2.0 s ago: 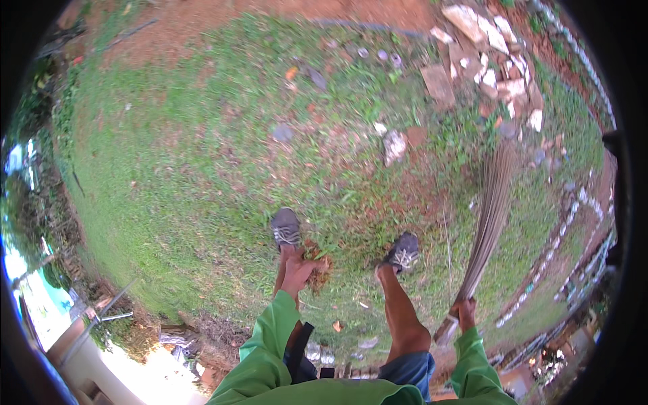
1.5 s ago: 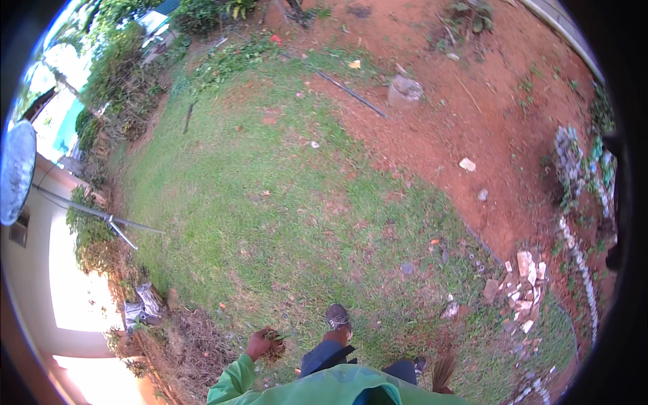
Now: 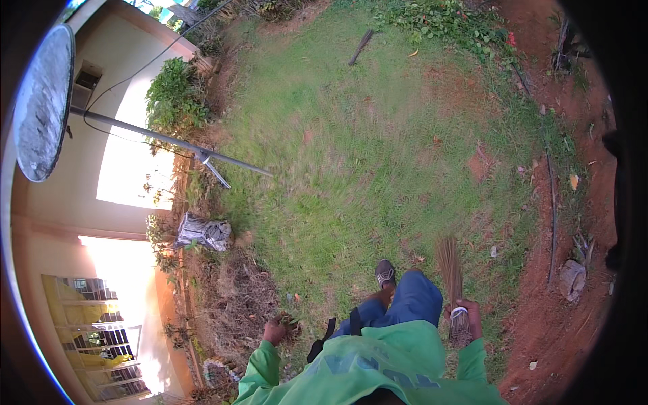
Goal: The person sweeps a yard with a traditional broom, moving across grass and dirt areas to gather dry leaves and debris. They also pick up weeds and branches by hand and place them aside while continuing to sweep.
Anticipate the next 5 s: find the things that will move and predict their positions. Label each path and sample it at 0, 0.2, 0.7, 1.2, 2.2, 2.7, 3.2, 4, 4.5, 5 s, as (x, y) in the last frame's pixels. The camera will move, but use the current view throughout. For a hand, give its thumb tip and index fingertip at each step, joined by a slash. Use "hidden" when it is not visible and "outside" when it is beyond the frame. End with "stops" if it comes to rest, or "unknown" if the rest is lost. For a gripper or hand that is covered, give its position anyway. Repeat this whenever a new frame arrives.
stick broom: (453, 283) (440, 244) (399, 144) (365, 89) (337, 21) (347, 6) outside outside outside outside
clump of dry grass: (289, 327) (276, 295) (277, 242) (270, 180) (287, 91) (287, 53) outside hidden hidden hidden
left hand: (293, 325)/(290, 316) (282, 295)/(282, 286) (283, 244)/(283, 241) (274, 180)/(276, 182) (286, 89)/(287, 91) (289, 50)/(289, 52) outside (294, 11)/(295, 12) outside outside
right hand: (461, 299)/(454, 299) (449, 265)/(440, 267) (402, 151)/(404, 160) (353, 81)/(360, 93) (340, 21)/(341, 25) (345, 7)/(345, 10) outside outside outside outside

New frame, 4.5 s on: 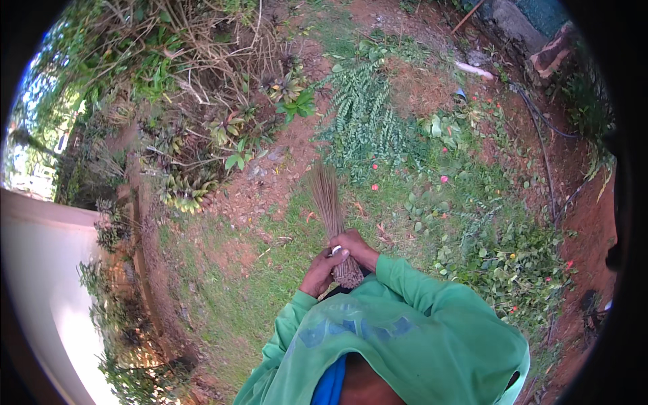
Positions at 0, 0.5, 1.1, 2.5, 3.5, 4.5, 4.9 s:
stick broom: (332, 223) (310, 157) (298, 96) (285, 100) (329, 45) (358, 62) (358, 62)
bunch of small-leaved branches: (362, 116) (362, 116) (362, 116) (363, 95) (402, 67) (386, 57) (399, 15)
left hand: (340, 254)/(341, 251) (312, 182)/(312, 174) (287, 98)/(287, 92) (282, 89)/(275, 87) (337, 33)/(335, 25) (355, 37)/(355, 38) outside
right hand: (329, 246)/(334, 246) (298, 175)/(309, 164) (341, 109)/(344, 112) (361, 103)/(361, 104) (407, 71)/(413, 72) (387, 62)/(392, 64) (402, 44)/(409, 45)

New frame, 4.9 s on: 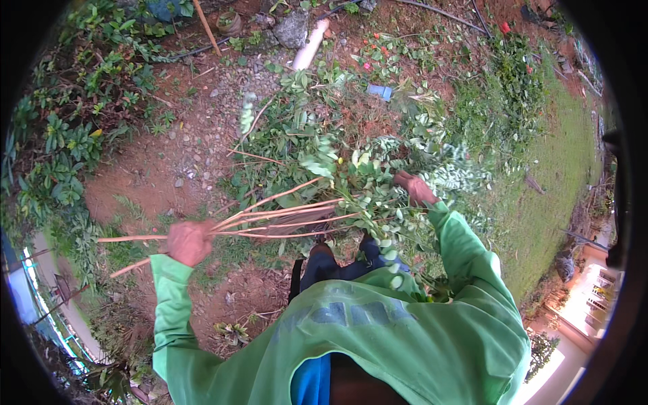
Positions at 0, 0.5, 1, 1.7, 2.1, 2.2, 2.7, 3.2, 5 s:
bunch of small-leaved branches: (380, 202) (375, 204) (346, 221) (409, 92) (445, 82) (457, 56) (419, 23) (255, 88) (306, 143)
long broad-leaved branch: hidden hidden hidden hidden hidden hidden hidden (383, 214) (398, 221)
left hand: (210, 238)/(209, 234) (87, 356)/(75, 333) unknown
right hand: (404, 197)/(392, 179) (374, 191)/(359, 151) (356, 210)/(337, 200) (424, 134)/(421, 129) (464, 82)/(452, 75) (467, 70)/(452, 61) (453, 24)/(443, 17) (411, 208)/(408, 206) (393, 250)/(393, 243)

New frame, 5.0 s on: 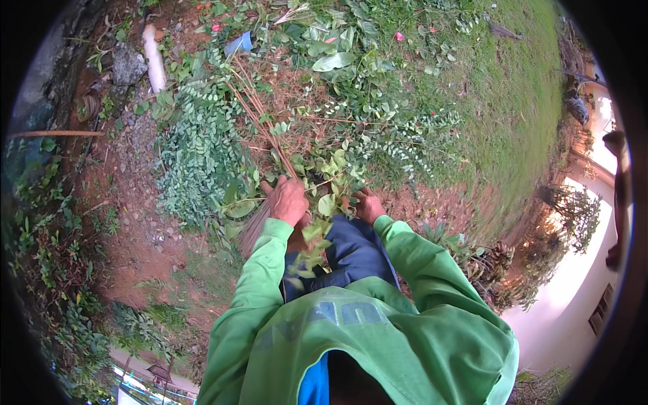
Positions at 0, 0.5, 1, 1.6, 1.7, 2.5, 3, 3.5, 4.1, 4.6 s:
long broad-leaved branch: (329, 187) (273, 118) hidden hidden hidden (99, 63) (268, 165) (448, 27) outside hidden
left hand: (301, 197)/(299, 194) (254, 132)/(259, 125) unknown
right hand: (356, 205)/(352, 198) (380, 202)/(379, 199) (373, 148)/(373, 135) (314, 57)/(305, 26) (321, 76)/(314, 44) (363, 148)/(363, 138) (373, 252)/(373, 246) (435, 165)/(435, 159) (459, 4)/outside (366, 182)/(366, 178)

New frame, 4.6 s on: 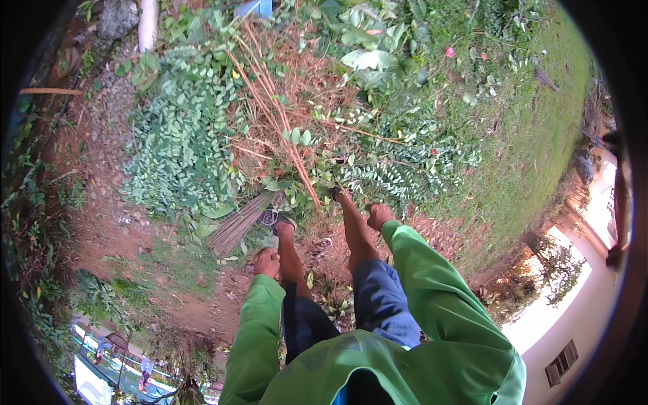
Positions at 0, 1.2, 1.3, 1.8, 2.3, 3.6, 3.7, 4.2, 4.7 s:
bunch of bare brown stems: (278, 122) (278, 122) (278, 122) (278, 122) (284, 130) (196, 148) (320, 64) stops
leafy green branch: (319, 174) (319, 174) (319, 174) (318, 186) (323, 181) (451, 202) (460, 216) (528, 232) (521, 136)
left hand: (276, 259)/(273, 250) (279, 216)/(278, 213) (288, 216)/(286, 214) (323, 224)/(323, 219) (316, 197)/(305, 190) (211, 217)/(185, 200) (220, 228)/(196, 210) (402, 316)/(402, 304) (506, 310)/(501, 292)
right hand: (367, 214)/(367, 209) (364, 194)/(360, 186) (353, 191)/(349, 181) (340, 198)/(342, 187) (336, 196)/(339, 185) (513, 222)/(515, 216) (526, 242)/(529, 234) (531, 312)/(536, 305) (500, 301)/(513, 288)

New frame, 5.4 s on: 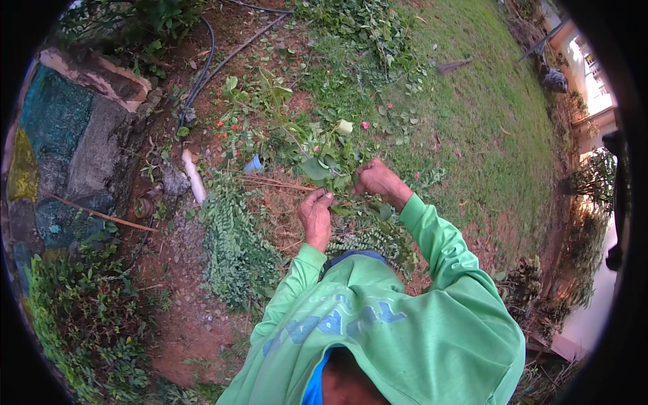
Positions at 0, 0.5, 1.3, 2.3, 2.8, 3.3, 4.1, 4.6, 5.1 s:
leafy green branch: (316, 152) (311, 163) (328, 198) outside (369, 46) hidden hidden hidden hidden
small leafy sprig: hidden hidden hidden hidden (382, 88) (381, 43) hidden hidden hidden
left hand: (329, 195)/(329, 192) (314, 201)/(316, 201) (330, 246)/(334, 236) (378, 43)/(365, 34) (390, 125)/(392, 118) (391, 110)/(389, 99) (311, 313)/(310, 315) (345, 295)/(337, 301) (324, 302)/(322, 309)
right hand: (356, 193)/(356, 188) (363, 216)/(365, 210) (340, 244)/(341, 237) (409, 245)/(417, 228) (400, 221)/(398, 211) (405, 273)/(402, 272) (415, 239)/(415, 240) (351, 247)/(350, 246) (325, 255)/(316, 252)

